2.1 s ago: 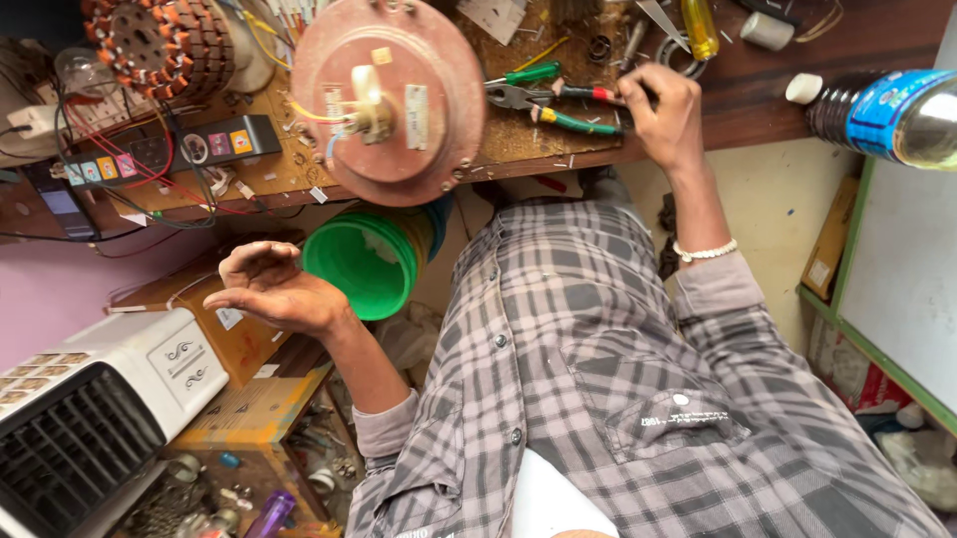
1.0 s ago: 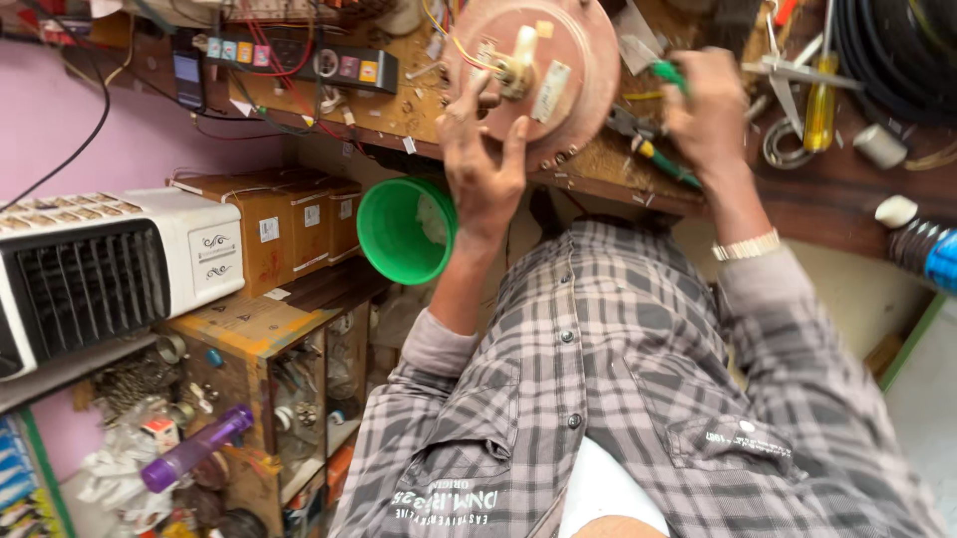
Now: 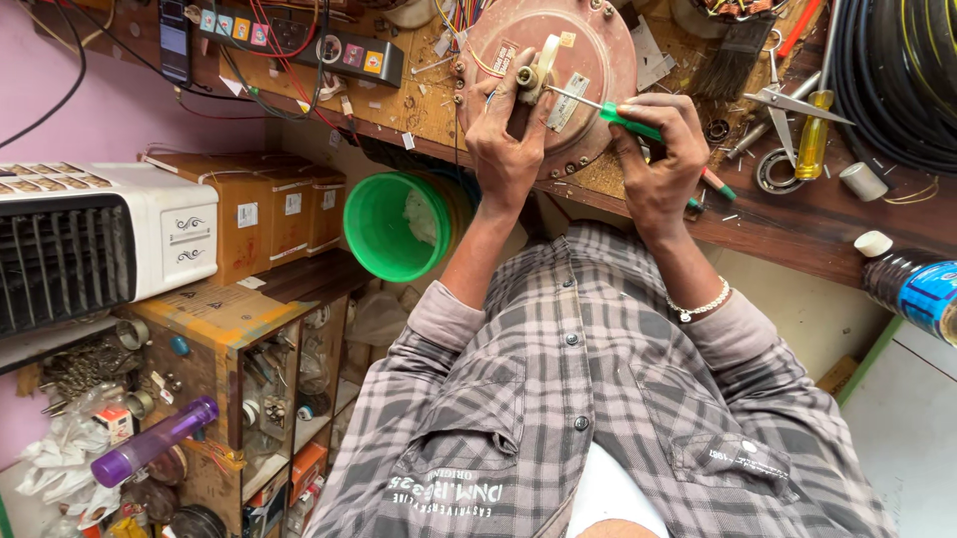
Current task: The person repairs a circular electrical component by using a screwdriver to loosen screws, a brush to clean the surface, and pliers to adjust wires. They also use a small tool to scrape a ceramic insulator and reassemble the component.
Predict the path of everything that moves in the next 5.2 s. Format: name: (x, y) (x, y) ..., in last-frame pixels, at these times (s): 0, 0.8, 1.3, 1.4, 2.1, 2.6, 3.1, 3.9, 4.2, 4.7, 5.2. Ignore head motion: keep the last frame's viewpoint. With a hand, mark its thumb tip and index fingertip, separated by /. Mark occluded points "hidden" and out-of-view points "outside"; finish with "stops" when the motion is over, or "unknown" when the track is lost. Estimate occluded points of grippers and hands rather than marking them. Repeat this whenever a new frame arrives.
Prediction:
green-handled screwdriver: (613, 114) (622, 95) (625, 120) (621, 90) (615, 111) (637, 128) (622, 120) (621, 117) (626, 115) (618, 181) (603, 151)
round pinkish-brown fan motor: (547, 84) (545, 75) (562, 73) (563, 47) (553, 84) (573, 86) (566, 85) (567, 87) (565, 90) (555, 86) (555, 86)
thin coloured motor lead wires: (484, 63) (484, 63) (484, 63) (484, 63) (484, 63) (511, 81) (537, 98) (537, 102) (539, 104) (534, 108) (558, 114)
left hand: (550, 94)/(526, 52) (551, 88)/(526, 50) (557, 78)/(529, 43) (563, 82)/(535, 43) (561, 98)/(532, 55) (556, 79)/(552, 43) (546, 73)/(535, 49) (547, 77)/(535, 51) (547, 79)/(538, 52) (505, 129)/(504, 109) (549, 144)/(559, 145)
right hand: (612, 124)/(626, 111) (626, 103)/(680, 26) (621, 116)/(618, 78) (630, 113)/(625, 75) (625, 122)/(610, 104) (641, 129)/(645, 108) (620, 122)/(621, 113) (609, 116)/(637, 111) (607, 123)/(630, 57) (586, 169)/(574, 146) (580, 121)/(583, 116)

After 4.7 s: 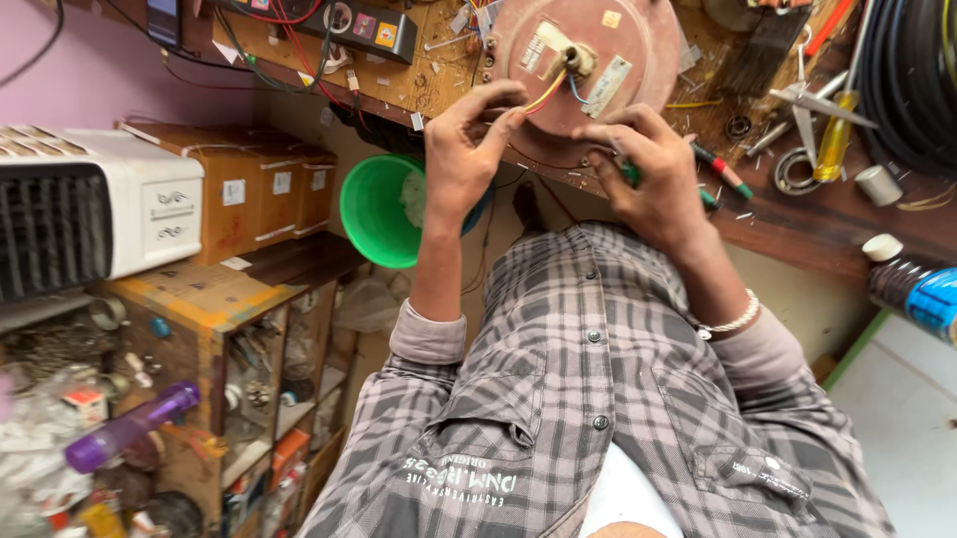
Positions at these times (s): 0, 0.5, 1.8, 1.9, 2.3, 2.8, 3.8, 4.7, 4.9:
green-handled screwdriver: (628, 172) (615, 140) (609, 111) (608, 108) (643, 94) (647, 102) (633, 115) (615, 132) (657, 113)
thin coloured motor lead wires: (547, 93) (565, 104) (559, 91) (560, 87) (566, 107) (600, 85) (576, 91) (579, 96) (596, 86)
left hand: (517, 113)/(517, 92) (559, 131)/(568, 133) (550, 90)/(548, 100) (549, 93)/(544, 100) (575, 109)/(563, 79) (597, 109)/(601, 69) (576, 95)/(574, 85) (574, 98)/(572, 88) (584, 104)/(571, 67)
right hand: (596, 158)/(587, 134) (593, 109)/(598, 104) (559, 100)/(566, 82) (559, 99)/(562, 82) (606, 79)/(605, 80) (618, 82)/(615, 78) (579, 101)/(623, 42) (575, 107)/(582, 90) (607, 82)/(611, 73)

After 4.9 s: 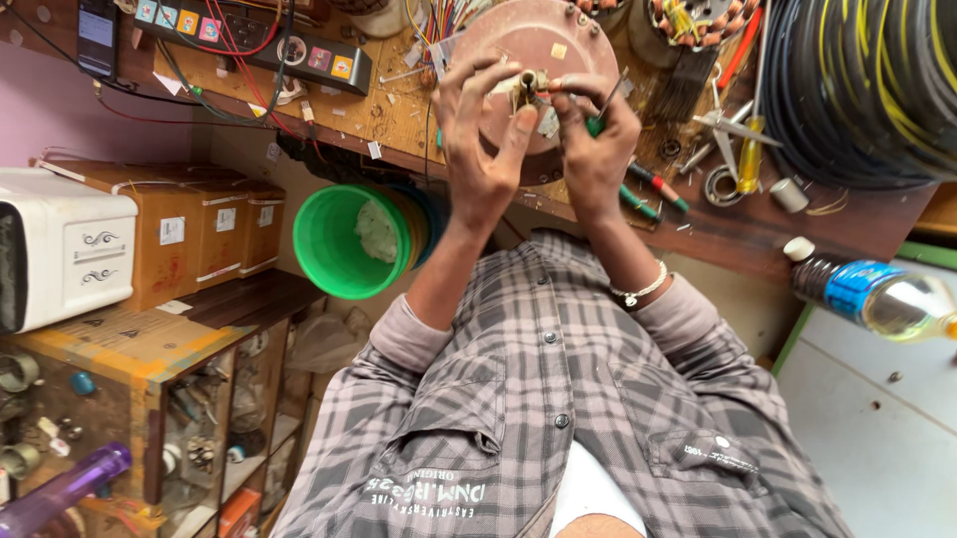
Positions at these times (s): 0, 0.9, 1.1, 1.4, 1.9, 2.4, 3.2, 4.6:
green-handled screwdriver: (597, 123) (591, 112) (594, 106) (622, 107) (661, 152) (757, 130) (634, 93) (627, 80)
round pinkish-brown fan motor: (531, 84) (546, 84) (548, 84) (551, 80) (549, 85) (577, 88) (588, 75) (578, 46)
left hand: (530, 116)/(514, 82) (506, 89)/(512, 58) (506, 92)/(516, 63) (526, 98)/(520, 55) (568, 112)/(539, 56) (561, 107)/(554, 67) (558, 110)/(558, 67) (557, 102)/(554, 60)
right hand: (549, 96)/(552, 87) (558, 91)/(552, 84) (558, 85)/(553, 77) (608, 79)/(612, 41) (649, 162)/(683, 117) (716, 114)/(744, 103) (634, 83)/(667, 84) (623, 79)/(663, 47)

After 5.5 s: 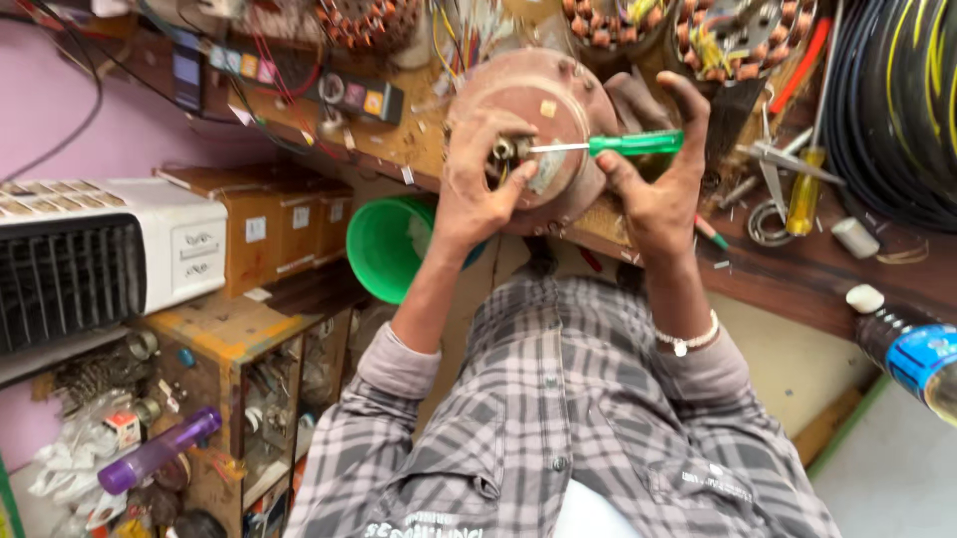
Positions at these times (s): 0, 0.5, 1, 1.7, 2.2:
green-handled screwdriver: (610, 145) (616, 143) (608, 141) (695, 177) (670, 281)
round pinkish-brown fan motor: (531, 138) (555, 129) (576, 133) (495, 141) (495, 141)
left hand: (534, 167)/(529, 131) (538, 167)/(540, 130) (545, 181)/(530, 129) (580, 261)/(602, 244) (592, 273)/(617, 271)
right hand: (596, 149)/(656, 94) (596, 148)/(678, 72) (586, 150)/(656, 75) (720, 163)/(739, 143) (655, 291)/(674, 243)

